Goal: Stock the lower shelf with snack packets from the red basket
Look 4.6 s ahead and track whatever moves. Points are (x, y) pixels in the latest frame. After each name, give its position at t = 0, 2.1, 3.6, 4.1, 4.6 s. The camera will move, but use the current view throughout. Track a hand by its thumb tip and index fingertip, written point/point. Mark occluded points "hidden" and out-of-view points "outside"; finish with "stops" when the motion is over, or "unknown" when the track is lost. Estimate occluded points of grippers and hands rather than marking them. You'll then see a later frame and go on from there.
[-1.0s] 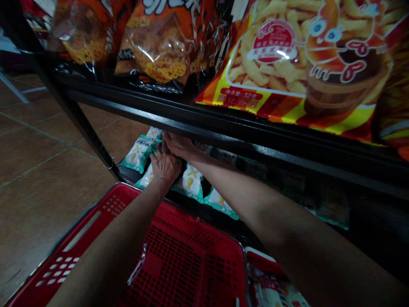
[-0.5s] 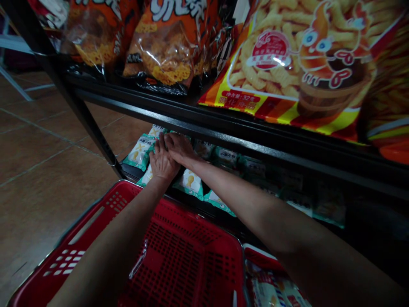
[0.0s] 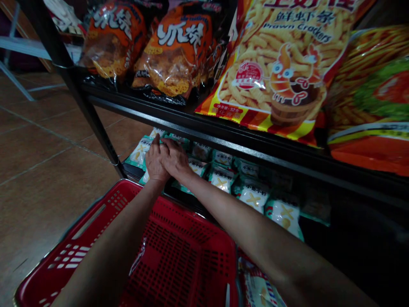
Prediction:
teal and white snack packet: hidden (170, 152) (171, 158) (171, 160) (170, 162)
right hand: (162, 149)/(158, 143) (169, 164)/(169, 160) (164, 139)/(173, 133) (165, 143)/(173, 137) (164, 146)/(172, 138)

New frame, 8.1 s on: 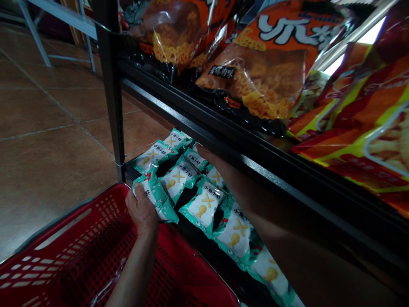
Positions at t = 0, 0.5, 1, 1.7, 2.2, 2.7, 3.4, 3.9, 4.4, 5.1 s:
teal and white snack packet: hidden (155, 196) (156, 196) (154, 197) (152, 198) (153, 205) (170, 255) outside outside hidden

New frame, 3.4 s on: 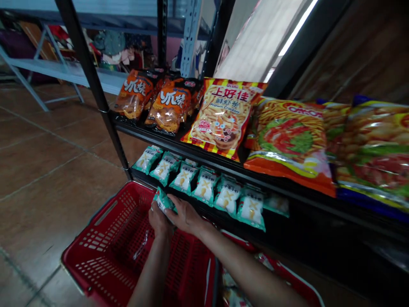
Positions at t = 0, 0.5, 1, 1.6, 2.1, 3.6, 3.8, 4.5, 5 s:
teal and white snack packet: (164, 202) (212, 227) (299, 260) outside outside (348, 291) (354, 294) (345, 293) (359, 299)
right hand: (166, 211)/(166, 196) (216, 223)/(215, 207) (317, 265)/(298, 243) outside/(360, 290) outside/(366, 291) outside/(375, 302) outside/(379, 302) outside/(380, 306) outside/(384, 303)

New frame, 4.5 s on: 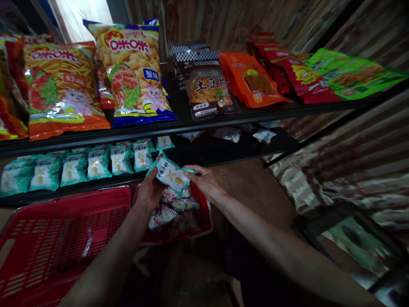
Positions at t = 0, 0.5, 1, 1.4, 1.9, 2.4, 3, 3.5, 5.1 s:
teal and white snack packet: (171, 173) (174, 172) (179, 166) (172, 166) (171, 179) (182, 177) (175, 169) (174, 163) (184, 166)
left hand: (157, 169)/(161, 167) (159, 166)/(162, 165) (157, 167)/(158, 167) (158, 162)/(169, 163) (165, 169)/(168, 165) (178, 178)/(175, 176) (173, 175)/(171, 172) (173, 173)/(169, 165) (168, 170)/(170, 169)
right hand: (183, 173)/(182, 168) (185, 169)/(185, 165) (192, 165)/(193, 160) (179, 186)/(171, 183) (179, 174)/(179, 165) (182, 170)/(182, 170) (179, 175)/(182, 170) (179, 169)/(179, 163) (186, 169)/(186, 166)

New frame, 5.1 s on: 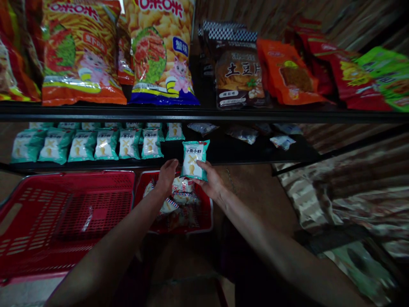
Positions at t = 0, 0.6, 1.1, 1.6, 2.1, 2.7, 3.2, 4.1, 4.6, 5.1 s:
teal and white snack packet: (195, 159) (187, 156) (183, 154) (178, 141) stops
left hand: (178, 161)/(179, 160) (185, 167)/(182, 160) (180, 163)/(178, 158) (175, 151)/(168, 143) (173, 148)/(167, 140) (175, 148)/(170, 140) (174, 149)/(169, 140) (178, 149)/(175, 137) stops
right hand: (197, 162)/(197, 160) (192, 160)/(193, 157) (189, 158)/(191, 155) (183, 149)/(185, 144) (182, 147)/(184, 141) (182, 148)/(183, 143) (182, 148)/(182, 143) (189, 131)/(187, 132) unknown

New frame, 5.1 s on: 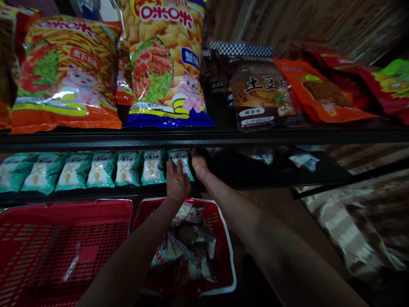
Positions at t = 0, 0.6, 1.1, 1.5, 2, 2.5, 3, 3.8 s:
left hand: (184, 175)/(179, 160) (189, 197)/(189, 178) (183, 207)/(185, 189) (181, 204)/(182, 186) (179, 193)/(178, 177) (177, 187)/(176, 172) stops

